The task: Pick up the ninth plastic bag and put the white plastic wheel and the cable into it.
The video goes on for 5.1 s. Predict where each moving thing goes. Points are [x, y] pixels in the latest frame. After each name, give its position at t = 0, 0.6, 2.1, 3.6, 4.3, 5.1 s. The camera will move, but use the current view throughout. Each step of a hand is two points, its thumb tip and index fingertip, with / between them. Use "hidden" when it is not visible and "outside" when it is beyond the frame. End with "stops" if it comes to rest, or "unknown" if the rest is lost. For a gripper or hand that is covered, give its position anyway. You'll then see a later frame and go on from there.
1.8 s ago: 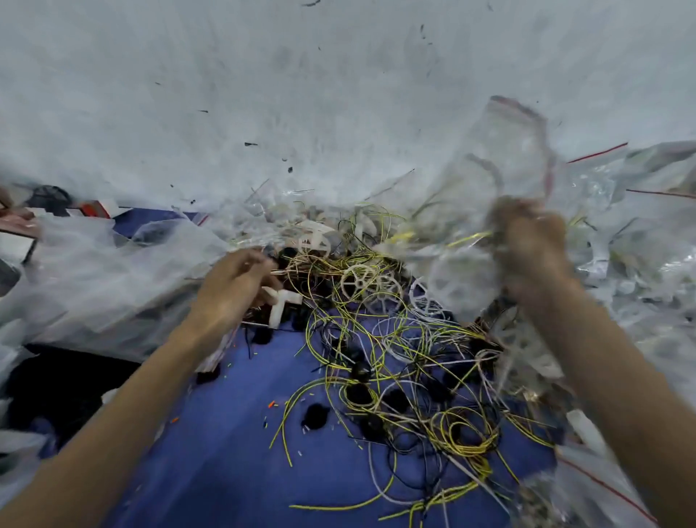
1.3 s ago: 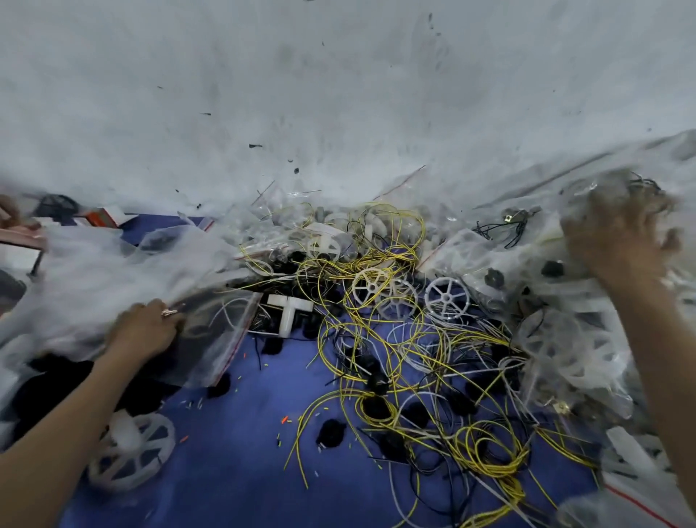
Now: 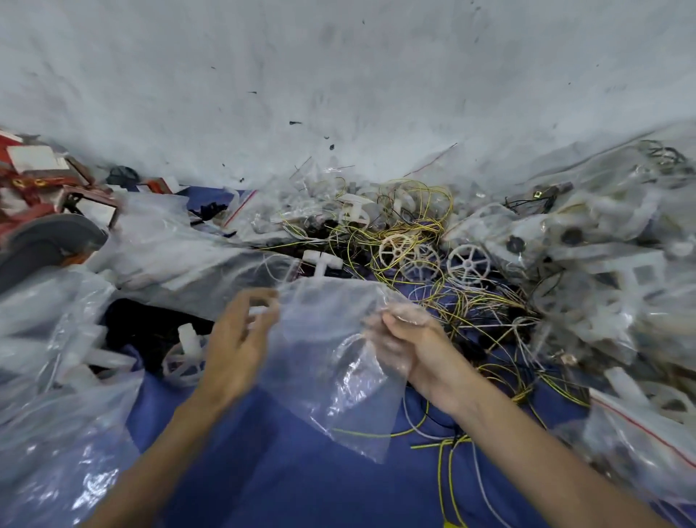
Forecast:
clear zip bag with red strip: [332, 359] [253, 222] [248, 319] [281, 329] [299, 318] [285, 324]
left hand: [281, 302]/[281, 311] [211, 224]/[218, 231] [308, 349]/[313, 317] [320, 358]/[332, 306] [308, 350]/[326, 302] unknown
right hand: [376, 320]/[369, 312] [359, 274]/[377, 244] [316, 268]/[334, 263] [331, 362]/[324, 359] [309, 328]/[306, 331] [186, 346]/[199, 335]

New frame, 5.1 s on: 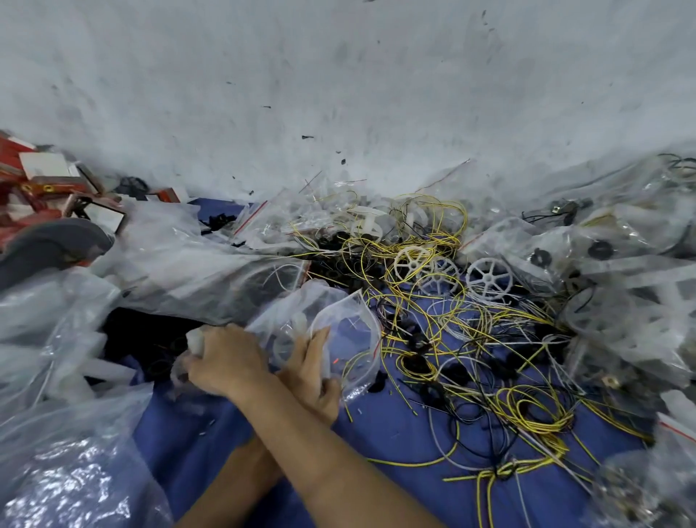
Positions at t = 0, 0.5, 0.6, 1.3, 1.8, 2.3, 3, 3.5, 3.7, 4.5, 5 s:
white plastic wheel with stem: [194, 368] [347, 304] [376, 316] [351, 342] [304, 342] [263, 341] [261, 343] stops
small black plastic ring: hidden hidden hidden hidden hidden hidden [416, 356] [395, 265] [399, 265] [395, 292] [403, 312]
right hand: [191, 356]/[205, 345] [342, 279]/[314, 288] [362, 295]/[346, 303] [342, 337]/[325, 331] unknown

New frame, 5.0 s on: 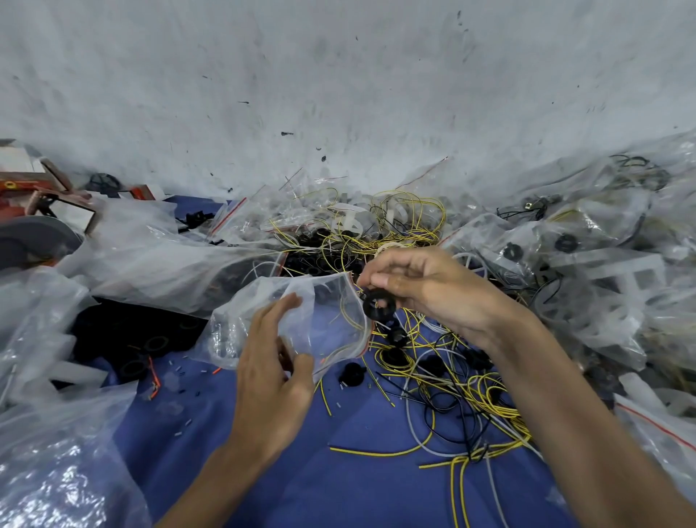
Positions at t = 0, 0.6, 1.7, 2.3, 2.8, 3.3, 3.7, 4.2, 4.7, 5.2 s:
clear zip bag with red strip: [285, 323] [284, 324] [285, 323] [281, 323] [274, 325] [271, 325] [273, 322] [278, 319] [290, 310] [282, 309]
white plastic wheel with stem: [232, 337] [232, 337] [230, 339] [223, 342] [219, 341] [216, 340] [217, 338] hidden hidden hidden
small black plastic ring: [378, 305] [337, 324] hidden hidden hidden hidden hidden hidden [281, 330] [278, 330]
left hand: [299, 355]/[306, 296] [302, 355]/[309, 295] [298, 355]/[301, 296] [292, 335]/[290, 291] [290, 346]/[290, 292] [289, 343]/[288, 292] [288, 347]/[288, 293] [278, 342]/[282, 289] [266, 337]/[268, 282] [257, 337]/[256, 280]
right hand: [365, 281]/[355, 288] [332, 315]/[337, 310] [363, 306]/[345, 302] [430, 327]/[430, 320] [436, 298]/[433, 277] [497, 235]/[493, 220] [393, 295]/[416, 303] [334, 329]/[346, 308] [366, 306]/[358, 293] [353, 330]/[351, 316]

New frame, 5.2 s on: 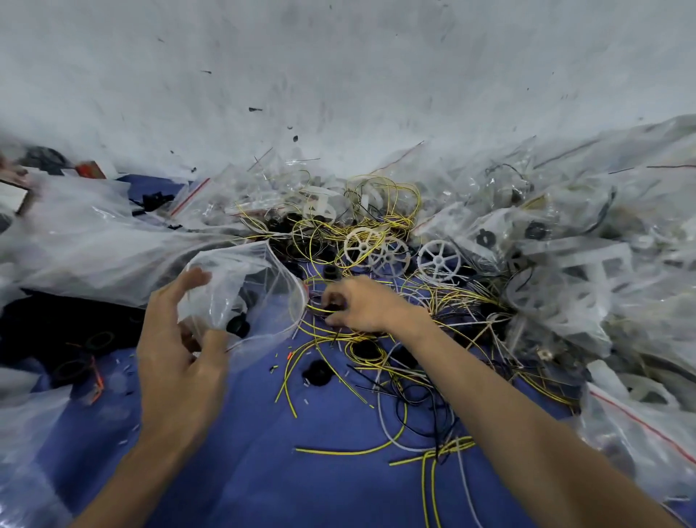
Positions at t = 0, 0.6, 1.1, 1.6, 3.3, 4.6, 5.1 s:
clear zip bag with red strip: [241, 302] [232, 296] [236, 300] [238, 301] [241, 318] [250, 318] [264, 302]
left hand: [213, 334]/[210, 270] [205, 330]/[199, 268] [207, 330]/[201, 269] [221, 333]/[218, 272] [239, 345]/[241, 273] [215, 332]/[222, 270] [318, 351]/[338, 282]
right hand: [324, 321]/[322, 306] [372, 272]/[384, 252] [391, 321]/[395, 305] [439, 233]/[433, 251] [265, 320]/[258, 315] [324, 290]/[309, 293] [252, 335]/[232, 318]

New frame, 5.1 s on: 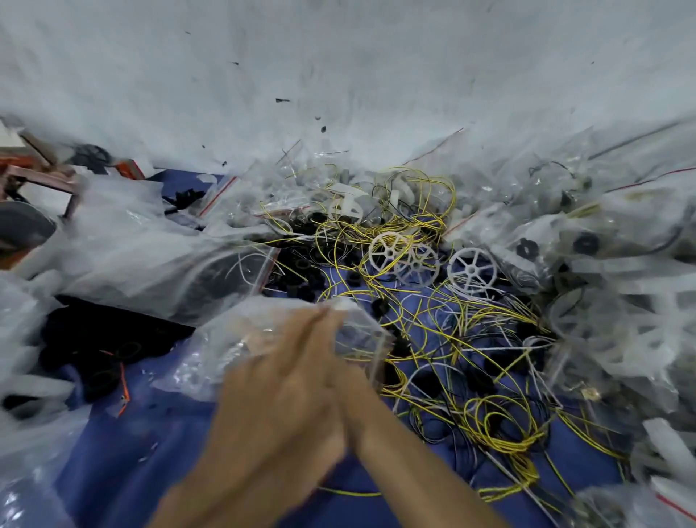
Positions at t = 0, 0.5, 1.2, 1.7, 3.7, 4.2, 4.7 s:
clear zip bag with red strip: [266, 346] [266, 354] [248, 346] [243, 344] hidden hidden [253, 349]
left hand: [321, 403]/[348, 321] [290, 376]/[307, 308] [210, 357]/[221, 296] [204, 350]/[212, 293] unknown
right hand: [262, 364]/[244, 343] [285, 362]/[261, 352] [421, 315]/[429, 306] [365, 311]/[358, 307] [403, 329]/[404, 338] [452, 302]/[456, 310] [473, 270]/[471, 287]

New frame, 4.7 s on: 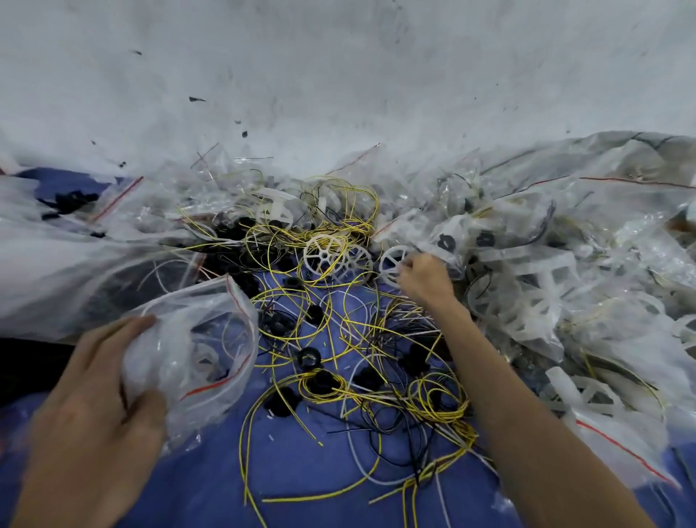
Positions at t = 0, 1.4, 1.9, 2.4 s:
clear zip bag with red strip: [194, 357] [169, 393] hidden hidden
white plastic wheel with stem: [198, 365] [181, 402] hidden hidden
white spoked plastic wheel: [398, 266] [383, 271] [397, 262] [402, 268]
left hand: [146, 383]/[156, 305] [75, 420]/[89, 331] unknown
right hand: [404, 265]/[404, 281] [380, 252]/[388, 270] [378, 265]/[400, 230] unknown

